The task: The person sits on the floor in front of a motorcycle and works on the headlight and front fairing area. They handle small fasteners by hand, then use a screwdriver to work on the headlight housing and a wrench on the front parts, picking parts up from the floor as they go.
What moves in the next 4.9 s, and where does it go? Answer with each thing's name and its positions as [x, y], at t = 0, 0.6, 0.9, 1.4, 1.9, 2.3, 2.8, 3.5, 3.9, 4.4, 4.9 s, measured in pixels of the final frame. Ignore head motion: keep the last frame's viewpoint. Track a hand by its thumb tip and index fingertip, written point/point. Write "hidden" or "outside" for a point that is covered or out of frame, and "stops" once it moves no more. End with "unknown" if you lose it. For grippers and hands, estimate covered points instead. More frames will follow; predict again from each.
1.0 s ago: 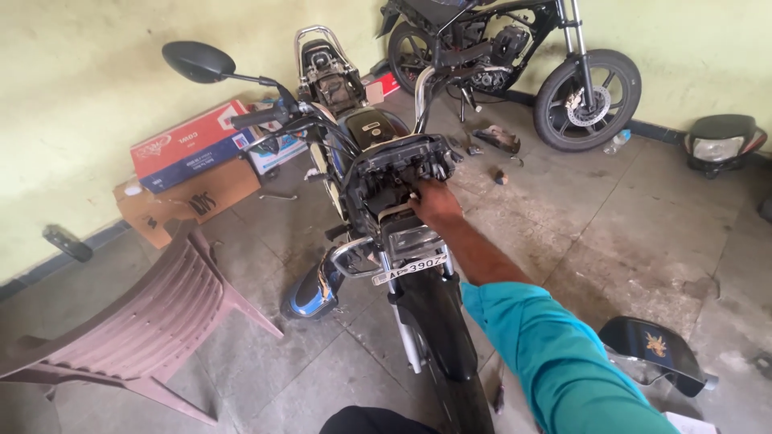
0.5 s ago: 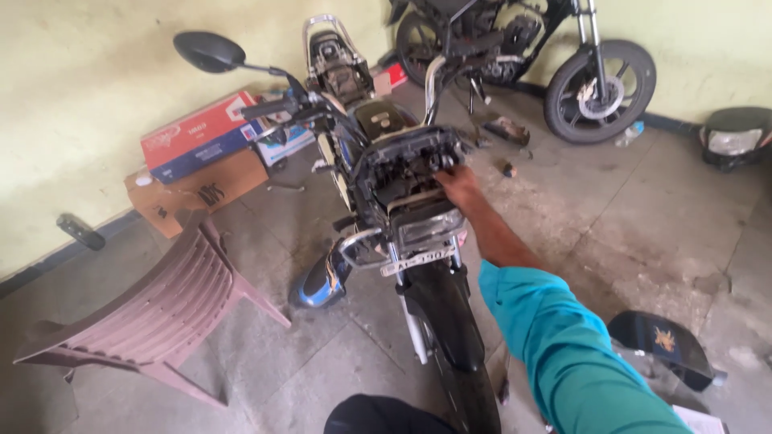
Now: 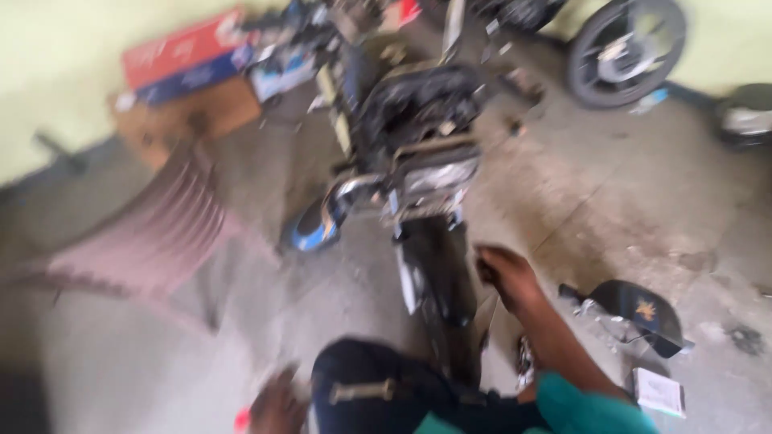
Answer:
small steel wrench: hidden [439, 364] [488, 335] [510, 357] [511, 361] [510, 357] [506, 359] [514, 359] [511, 349] [504, 348] [495, 351]
handful of small bolts: hidden hidden [419, 386] [413, 382] [382, 386] [384, 376] [372, 373] [354, 368] hidden hidden hidden
right hand: [486, 250]/[477, 246] [460, 381]/[447, 361] [502, 358]/[489, 342] [509, 366]/[501, 352] [504, 360]/[497, 354] [501, 361]/[496, 357] [498, 360]/[491, 359] [503, 356]/[498, 357] [503, 356]/[498, 355] [495, 357]/[490, 357] [487, 363]/[484, 362]

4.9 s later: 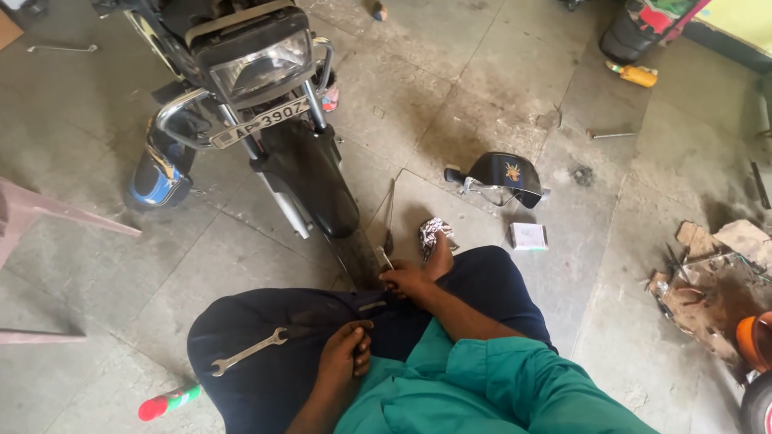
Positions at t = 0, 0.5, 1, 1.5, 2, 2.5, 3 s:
small steel wrench: [387, 262] [386, 261] [384, 262] [384, 261] [383, 263] [377, 270] [370, 281]
right hand: [381, 275]/[379, 275] [380, 275]/[379, 278] [378, 275]/[375, 278] [379, 277]/[375, 278] [377, 279]/[375, 279] [374, 287]/[376, 287] [370, 297]/[371, 298]

